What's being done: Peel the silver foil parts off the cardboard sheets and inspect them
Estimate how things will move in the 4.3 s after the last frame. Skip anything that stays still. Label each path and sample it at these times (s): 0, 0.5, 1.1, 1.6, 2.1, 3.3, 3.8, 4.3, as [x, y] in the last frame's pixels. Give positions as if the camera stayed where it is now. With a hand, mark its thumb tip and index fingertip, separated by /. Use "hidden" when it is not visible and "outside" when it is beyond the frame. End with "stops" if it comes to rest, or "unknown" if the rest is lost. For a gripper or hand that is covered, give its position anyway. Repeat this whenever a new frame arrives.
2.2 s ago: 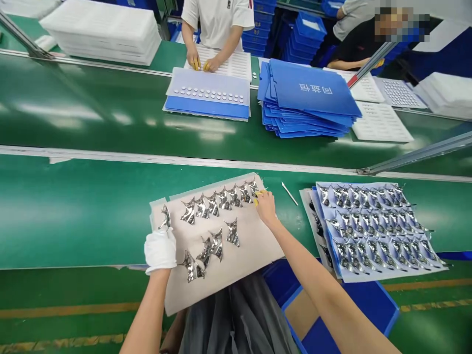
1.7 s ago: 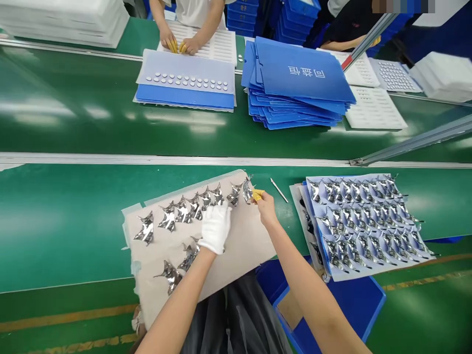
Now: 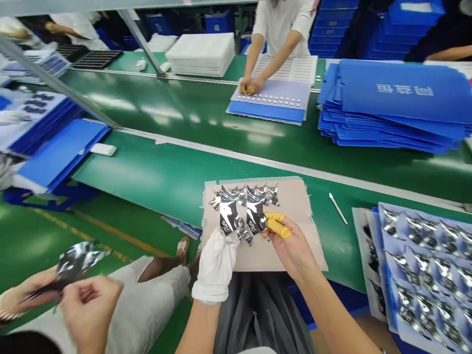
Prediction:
silver foil part: [255, 210] [159, 245] [135, 255] [132, 238] [108, 222] [91, 226] [79, 222] [42, 222]
silver foil part: [229, 210] [152, 226] [134, 231] [132, 227] [133, 225] [120, 222] hidden hidden
left hand: [105, 263]/[117, 278] [72, 277]/[67, 283] [75, 267]/[65, 276] [67, 259]/[63, 266] [108, 242]/[112, 240] [89, 245]/[84, 250] [112, 248]/[113, 245] [87, 246]/[90, 240]
right hand: [269, 220]/[265, 218] [171, 246]/[179, 243] [150, 257]/[160, 249] [147, 243]/[158, 238] [127, 225]/[138, 220] [115, 227]/[126, 222] [106, 228]/[119, 224] [82, 223]/[96, 213]

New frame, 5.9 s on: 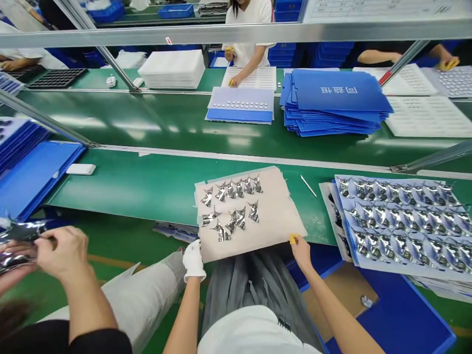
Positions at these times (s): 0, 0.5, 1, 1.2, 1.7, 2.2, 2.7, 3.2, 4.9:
silver foil part: [209, 218] [215, 212] [222, 206] [263, 187] [266, 182] stops
silver foil part: [254, 210] [254, 211] [279, 187] [285, 187] [281, 180] [275, 179] stops
silver foil part: [221, 231] [221, 231] [221, 231] [221, 231] [221, 231] [221, 231] [220, 230] [216, 230] [225, 221]
silver foil part: [232, 223] [232, 223] [232, 223] [232, 223] [232, 223] [232, 223] [232, 223] [232, 223] [242, 220]
right hand: [292, 240]/[289, 240] [259, 224]/[258, 221] [284, 203]/[281, 201] [292, 200]/[288, 199] [287, 190]/[283, 190] [270, 214]/[265, 214] [233, 214]/[231, 216] [231, 210]/[229, 211] [243, 231]/[242, 231]

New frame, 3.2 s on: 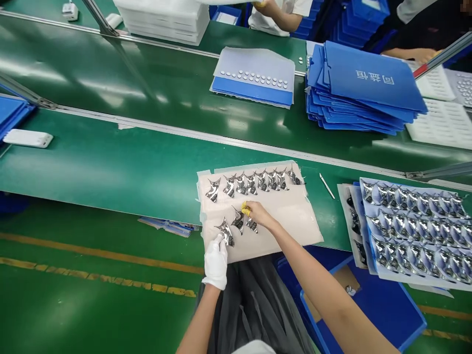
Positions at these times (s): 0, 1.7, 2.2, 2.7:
silver foil part: [225, 232] [235, 221] [213, 214] [214, 216]
silver foil part: [238, 219] [252, 219] [255, 214] [283, 217]
left hand: [222, 241]/[222, 235] [233, 226]/[230, 225] [212, 221]/[211, 224] [221, 223]/[212, 223]
right hand: [245, 211]/[241, 211] [257, 234]/[254, 234] [264, 229]/[259, 226] [297, 232]/[292, 231]

